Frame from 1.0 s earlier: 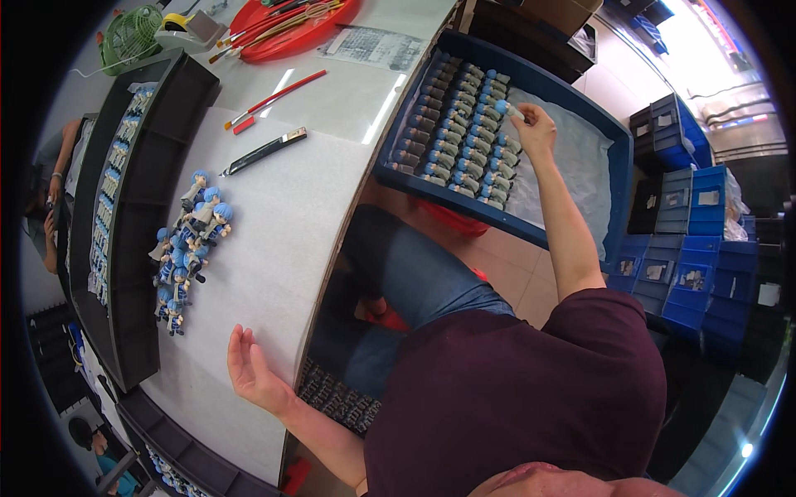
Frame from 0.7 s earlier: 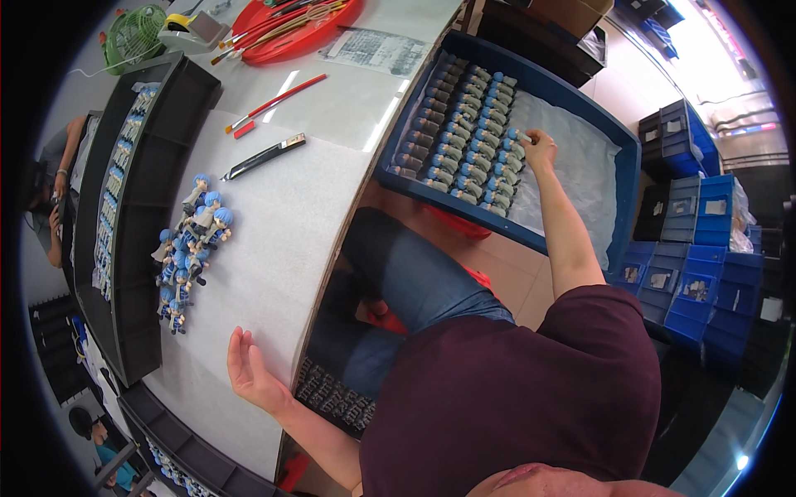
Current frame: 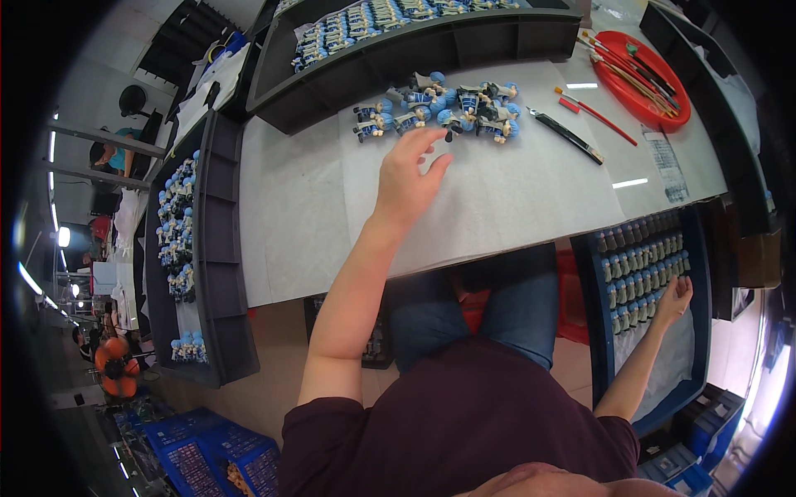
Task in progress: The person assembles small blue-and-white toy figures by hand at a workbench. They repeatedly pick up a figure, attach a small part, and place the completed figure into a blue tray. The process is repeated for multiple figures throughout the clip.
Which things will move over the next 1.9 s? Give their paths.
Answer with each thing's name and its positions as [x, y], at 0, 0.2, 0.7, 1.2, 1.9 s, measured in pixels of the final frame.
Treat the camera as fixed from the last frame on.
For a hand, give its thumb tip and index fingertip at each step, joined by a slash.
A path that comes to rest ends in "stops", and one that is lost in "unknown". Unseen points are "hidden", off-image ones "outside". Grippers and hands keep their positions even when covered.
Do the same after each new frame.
blue-haired toy figure: [453, 122] [453, 127] [443, 191] [426, 203] [427, 206]
left hand: [445, 158]/[445, 135] [453, 138]/[451, 117] [429, 226]/[425, 203] [397, 191]/[414, 180] [398, 192]/[414, 181]
right hand: [674, 277]/[686, 278] [660, 247]/[672, 238] [444, 220]/[453, 185] [432, 221]/[427, 191] [437, 216]/[431, 186]

